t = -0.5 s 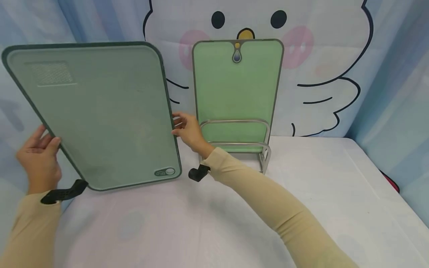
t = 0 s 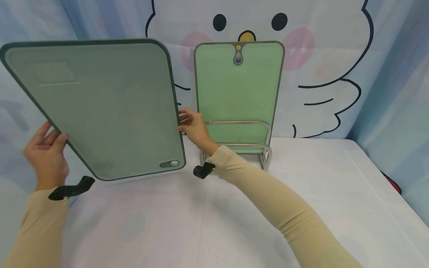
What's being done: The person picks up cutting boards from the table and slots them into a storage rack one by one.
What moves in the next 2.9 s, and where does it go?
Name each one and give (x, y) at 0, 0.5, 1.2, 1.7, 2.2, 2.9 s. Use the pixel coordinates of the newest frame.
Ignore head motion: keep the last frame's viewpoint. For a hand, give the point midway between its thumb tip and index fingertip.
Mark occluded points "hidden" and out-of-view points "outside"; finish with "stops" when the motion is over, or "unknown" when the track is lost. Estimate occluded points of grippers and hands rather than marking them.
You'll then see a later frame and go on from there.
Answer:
large gray-green cutting board: (111, 117) (120, 108) (138, 102) (152, 101) (159, 100) (166, 98)
left hand: (64, 125) (71, 118) (92, 113) (107, 111) (119, 111) (124, 109)
right hand: (179, 120) (186, 113) (202, 107) (212, 106) (215, 108) (222, 109)

